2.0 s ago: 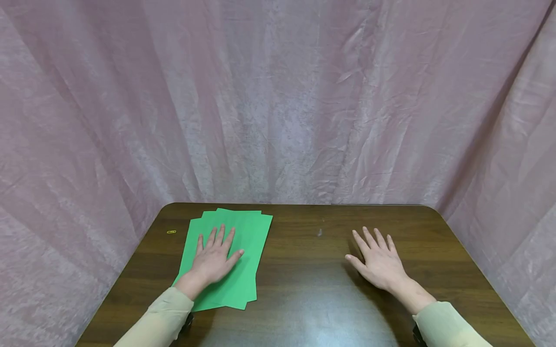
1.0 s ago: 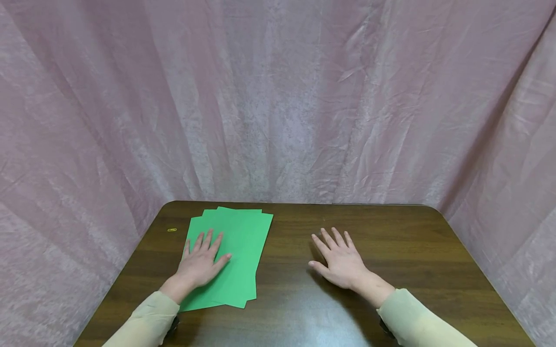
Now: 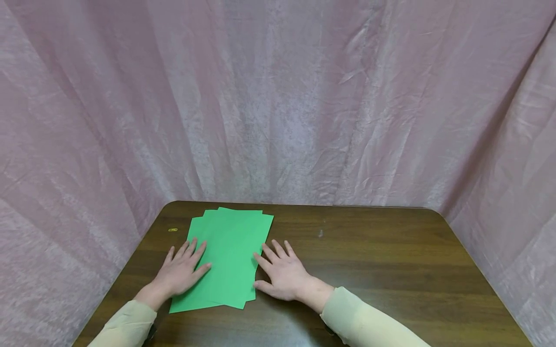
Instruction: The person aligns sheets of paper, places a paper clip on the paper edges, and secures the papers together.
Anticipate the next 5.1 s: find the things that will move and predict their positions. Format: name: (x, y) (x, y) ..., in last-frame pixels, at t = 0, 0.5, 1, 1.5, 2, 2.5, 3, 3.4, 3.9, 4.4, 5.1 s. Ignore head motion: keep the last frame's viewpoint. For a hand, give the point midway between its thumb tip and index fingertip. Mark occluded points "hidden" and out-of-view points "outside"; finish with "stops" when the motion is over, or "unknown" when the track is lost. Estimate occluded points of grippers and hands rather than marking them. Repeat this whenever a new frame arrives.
stack of green paper sheets: (223, 257) (223, 257) (224, 257) (225, 257) (235, 257) (244, 259) (258, 261) (273, 263) (288, 264) (302, 265) (316, 265)
right hand: (252, 266) (231, 275) unknown

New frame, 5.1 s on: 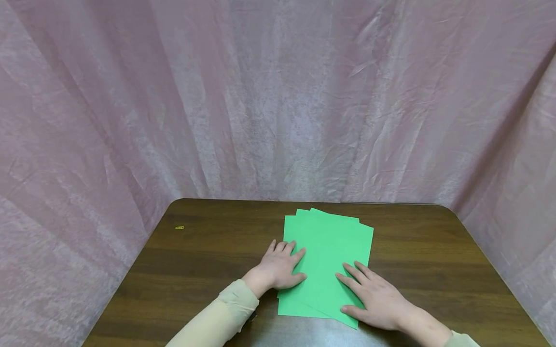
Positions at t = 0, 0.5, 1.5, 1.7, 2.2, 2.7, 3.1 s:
left hand: (303, 260) (304, 261) (276, 239) (268, 245) (265, 254) stops
right hand: (336, 289) (336, 289) (365, 254) (376, 258) (379, 270) (374, 269) (373, 269)

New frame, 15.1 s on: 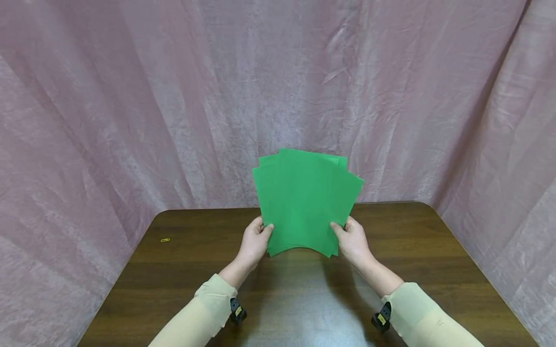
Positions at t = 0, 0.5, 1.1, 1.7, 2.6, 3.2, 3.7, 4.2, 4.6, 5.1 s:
stack of green paper sheets: (305, 204) (305, 206) (306, 211) stops
left hand: (271, 221) (270, 222) (271, 230) (267, 204) (269, 207) (268, 205) (271, 207) (270, 208) (272, 210) (274, 212)

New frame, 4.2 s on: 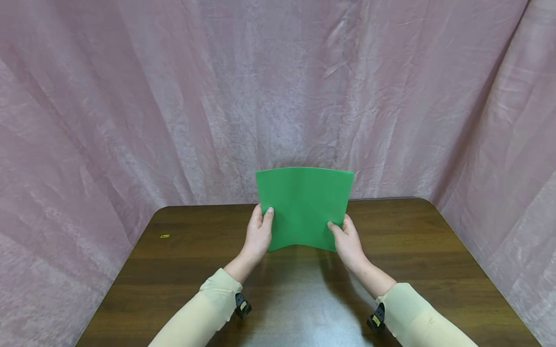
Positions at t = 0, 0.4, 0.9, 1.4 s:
right hand: (328, 217) (326, 218) (329, 209) (334, 189)

